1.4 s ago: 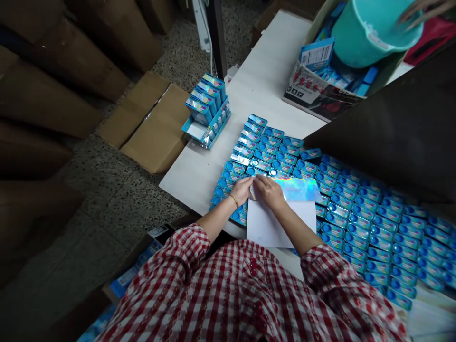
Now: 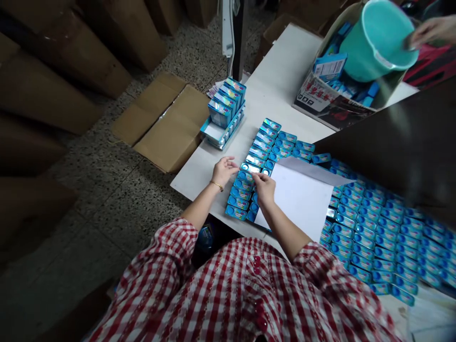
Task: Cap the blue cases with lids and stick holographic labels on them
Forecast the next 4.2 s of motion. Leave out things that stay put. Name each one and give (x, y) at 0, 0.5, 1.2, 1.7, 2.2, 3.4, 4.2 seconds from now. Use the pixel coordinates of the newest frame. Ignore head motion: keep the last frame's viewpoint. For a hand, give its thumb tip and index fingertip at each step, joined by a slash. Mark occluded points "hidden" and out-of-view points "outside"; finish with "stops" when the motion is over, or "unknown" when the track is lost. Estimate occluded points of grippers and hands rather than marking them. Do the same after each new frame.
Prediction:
white backing sheet with holographic labels: (298, 199) (298, 199) (297, 195) (301, 212) (299, 213) (300, 220) (300, 220)
left hand: (242, 170)/(237, 159) (240, 165)/(235, 156) (236, 159)/(236, 155) (274, 184)/(277, 170) (274, 185)/(274, 176) (277, 180)/(275, 182) (277, 178)/(277, 179)
right hand: (255, 172)/(254, 174) (252, 168)/(250, 170) (291, 162)/(290, 150) (295, 193)/(290, 188) (280, 183)/(277, 177) (299, 190)/(292, 189) (298, 194)/(294, 196)

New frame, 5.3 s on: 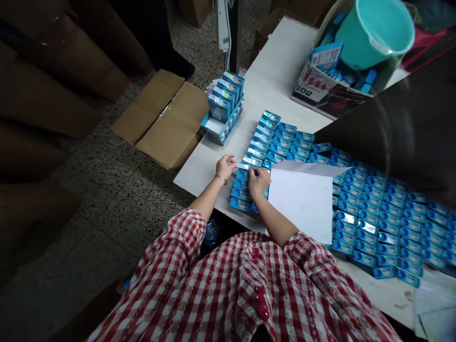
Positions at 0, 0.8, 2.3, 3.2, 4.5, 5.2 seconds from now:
white backing sheet with holographic labels: (301, 201) (301, 201) (311, 206) (299, 199) (300, 201) (306, 207)
holographic label: (243, 166) (253, 169) hidden hidden hidden hidden
holographic label: hidden hidden (302, 183) (243, 182) hidden hidden
left hand: (238, 164)/(235, 156) (247, 155)/(249, 153) (270, 167)/(275, 170) (238, 181)/(236, 173) (262, 160)/(264, 157) (283, 182)/(280, 177)
right hand: (254, 167)/(251, 171) (288, 163)/(284, 154) (306, 184)/(303, 186) (252, 181)/(251, 184) (302, 165)/(299, 168) (290, 185)/(285, 177)

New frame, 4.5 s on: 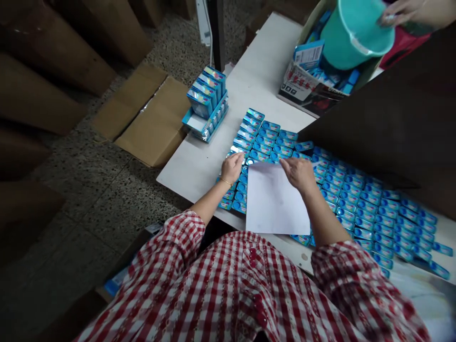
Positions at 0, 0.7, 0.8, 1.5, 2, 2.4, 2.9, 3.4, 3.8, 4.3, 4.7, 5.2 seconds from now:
white backing sheet with holographic labels: (278, 198) (286, 203) (287, 204) (286, 205) (283, 201) (283, 201) (283, 201) (283, 201) (279, 200) (287, 204) stops
holographic label: hidden hidden hidden (288, 185) (235, 189) (221, 184) (220, 180) (222, 181) hidden hidden hidden hidden
holographic label: hidden hidden hidden hidden hidden hidden hidden hidden hidden hidden (287, 187) (236, 192)
left hand: (242, 157)/(246, 154) (266, 179)/(263, 174) (266, 179)/(263, 174) (266, 178)/(264, 173) (230, 184)/(228, 178) (215, 185)/(213, 174) (214, 177)/(215, 167) (214, 183)/(221, 178) (226, 170)/(230, 162) (261, 185)/(262, 175) (263, 183)/(262, 174) (230, 190)/(229, 183)
right hand: (280, 162)/(280, 165) (272, 182)/(268, 174) (272, 183)/(268, 177) (289, 186)/(287, 189) (244, 189)/(244, 191) (228, 183)/(229, 186) (229, 182)/(228, 185) (231, 191)/(226, 182) (279, 165)/(278, 165) (273, 178)/(269, 171) (291, 188)/(287, 188) (242, 191)/(242, 192)

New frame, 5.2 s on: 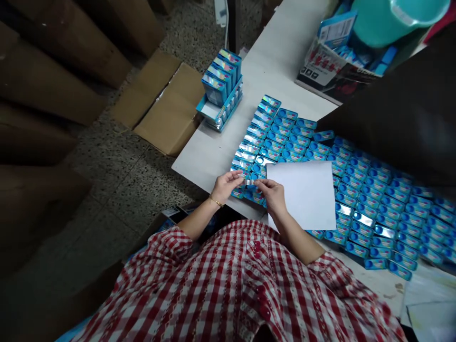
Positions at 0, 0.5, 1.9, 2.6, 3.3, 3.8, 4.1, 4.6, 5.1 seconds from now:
white backing sheet with holographic labels: (302, 195) (302, 195) (302, 195) (302, 196) (311, 192) stops
holographic label: (249, 181) (232, 179) (235, 181) (235, 181) (235, 181) (235, 181) (235, 181) (235, 181) hidden
holographic label: hidden hidden hidden (313, 174) (228, 192) (230, 189) (231, 189) (232, 190) hidden
left hand: (244, 179)/(242, 172) (226, 177)/(224, 169) (282, 177)/(281, 166) (283, 173)/(283, 165) (224, 191)/(222, 182) (223, 186)/(223, 177) (222, 184)/(222, 177) (228, 189)/(229, 180) (251, 177)/(248, 161)
right hand: (256, 180)/(256, 182) (238, 180)/(237, 182) (299, 174)/(295, 165) (317, 178)/(311, 178) (237, 193)/(237, 194) (235, 192)/(234, 194) (237, 193)/(238, 191) (242, 200)/(234, 190) (248, 167)/(252, 153)

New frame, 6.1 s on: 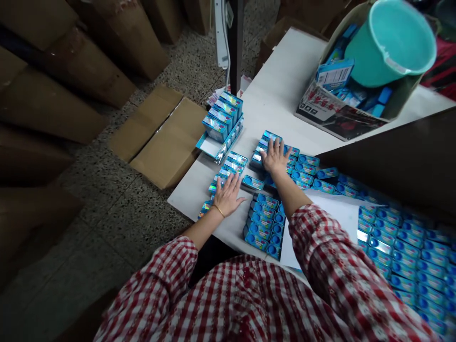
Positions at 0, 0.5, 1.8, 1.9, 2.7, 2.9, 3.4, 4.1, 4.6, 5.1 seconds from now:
white backing sheet with holographic labels: (324, 231) (324, 231) (311, 235) (312, 231) (317, 236) (322, 242) stops
holographic label: hidden hidden hidden hidden (370, 228) (345, 206) (301, 169) (283, 147) (285, 149) (289, 150)
short row of blue cases: (265, 149) (248, 142) stops
left hand: (245, 198)/(242, 179) (252, 195)/(251, 179) (288, 171)/(279, 160) (305, 193)/(302, 179) (312, 223)/(317, 213) (316, 206)/(318, 199) (295, 168)/(291, 164) (277, 145)/(275, 140) (273, 148)/(277, 143) (300, 164)/(301, 161)
right hand: (262, 148)/(271, 137) (253, 143)/(260, 132) (349, 221)/(345, 210) (344, 214)/(344, 203) (380, 233)/(373, 233) (386, 216)/(378, 217) (315, 169)/(312, 172) (297, 152)/(291, 153) (296, 157)/(290, 153) (353, 192)/(346, 187)

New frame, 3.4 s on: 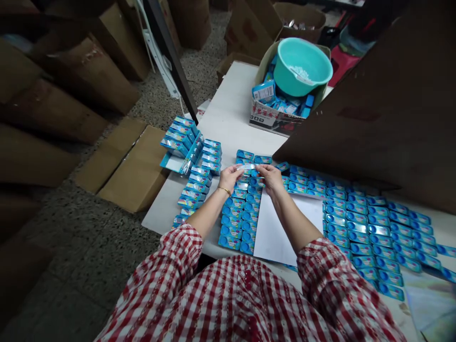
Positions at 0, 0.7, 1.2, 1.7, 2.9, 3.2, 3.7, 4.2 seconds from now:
holographic label: (248, 167) (240, 153) (242, 153) (246, 154) stops
holographic label: hidden hidden hidden hidden (313, 206) (277, 177) (241, 168) (240, 162)
left hand: (245, 167)/(243, 165) (236, 151)/(234, 148) (233, 155)/(236, 150) (252, 164)/(254, 161) (278, 199)/(278, 192) (260, 179)/(263, 179) (238, 167)/(234, 161) (234, 160)/(231, 153)
right hand: (255, 165)/(258, 167) (250, 154)/(248, 156) (250, 158)/(247, 156) (296, 177)/(292, 175) (315, 208)/(309, 208) (291, 174)/(288, 177) (250, 163)/(249, 165) (249, 161)/(247, 163)

